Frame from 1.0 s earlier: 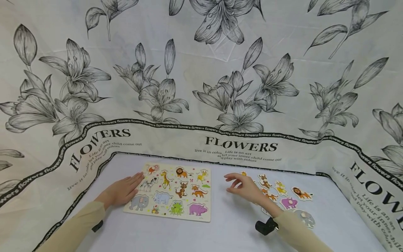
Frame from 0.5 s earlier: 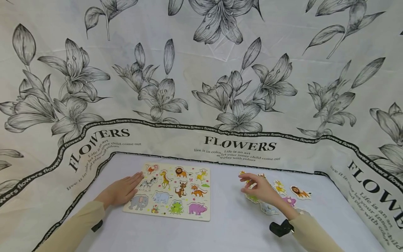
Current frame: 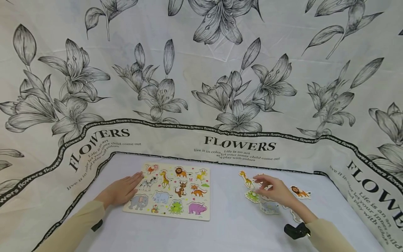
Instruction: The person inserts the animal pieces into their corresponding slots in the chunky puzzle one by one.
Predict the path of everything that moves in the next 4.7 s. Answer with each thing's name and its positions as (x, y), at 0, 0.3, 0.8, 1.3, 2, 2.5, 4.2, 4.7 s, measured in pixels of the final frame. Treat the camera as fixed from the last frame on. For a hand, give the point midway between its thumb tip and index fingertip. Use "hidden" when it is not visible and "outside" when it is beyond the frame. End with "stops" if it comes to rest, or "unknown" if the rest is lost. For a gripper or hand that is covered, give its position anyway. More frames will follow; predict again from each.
right hand: (260, 183) (269, 185) (286, 194) (296, 203) (305, 209) (304, 210) (303, 212) (300, 210)

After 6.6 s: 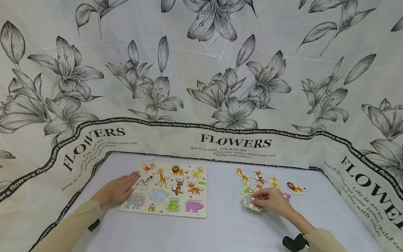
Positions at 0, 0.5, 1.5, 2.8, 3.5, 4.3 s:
gray elephant puzzle piece: (253, 202) (239, 201) (213, 195) (186, 194) (174, 196) (156, 198)
right hand: (257, 198) (244, 197) (218, 191) (191, 191) (179, 192) (162, 194)

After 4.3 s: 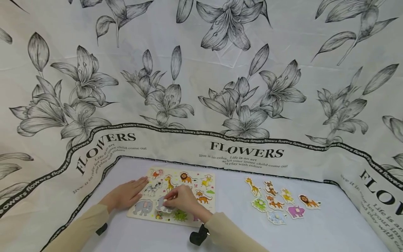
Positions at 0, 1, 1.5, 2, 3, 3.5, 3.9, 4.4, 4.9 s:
gray elephant puzzle piece: (164, 205) (150, 206) (144, 207) (143, 207) stops
right hand: (171, 201) (157, 202) (153, 203) (151, 202) (148, 202) (147, 203) (148, 204) (149, 205) (151, 207)

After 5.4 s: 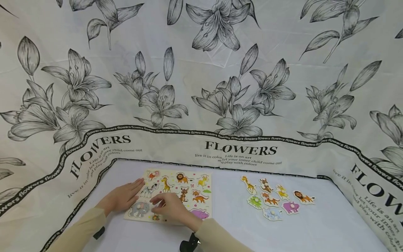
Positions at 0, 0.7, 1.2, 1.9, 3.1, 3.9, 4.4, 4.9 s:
right hand: (158, 205) (181, 200) (203, 195) (225, 194) (253, 182) stops

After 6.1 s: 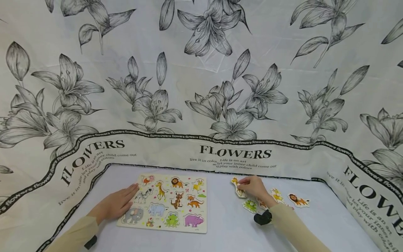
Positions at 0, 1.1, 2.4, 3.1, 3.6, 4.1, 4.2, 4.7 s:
yellow giraffe puzzle piece: (239, 188) (225, 190) (200, 191) (187, 192) (181, 192) (175, 192) (174, 192) (170, 192)
right hand: (243, 185) (230, 187) (206, 188) (193, 189) (187, 189) (182, 188) (181, 188) (176, 188)

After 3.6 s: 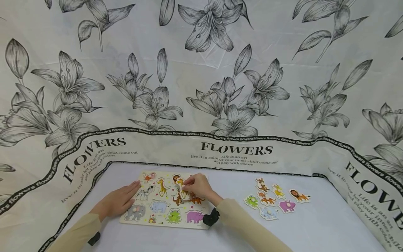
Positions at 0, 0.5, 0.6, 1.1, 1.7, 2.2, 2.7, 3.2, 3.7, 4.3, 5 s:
yellow giraffe puzzle piece: (183, 189) (177, 189) (176, 189) (171, 189) (165, 188) stops
right hand: (189, 186) (183, 185) (182, 185) (177, 185) (172, 185) (169, 185) (169, 185) (168, 184) (168, 184) (169, 186) (174, 185)

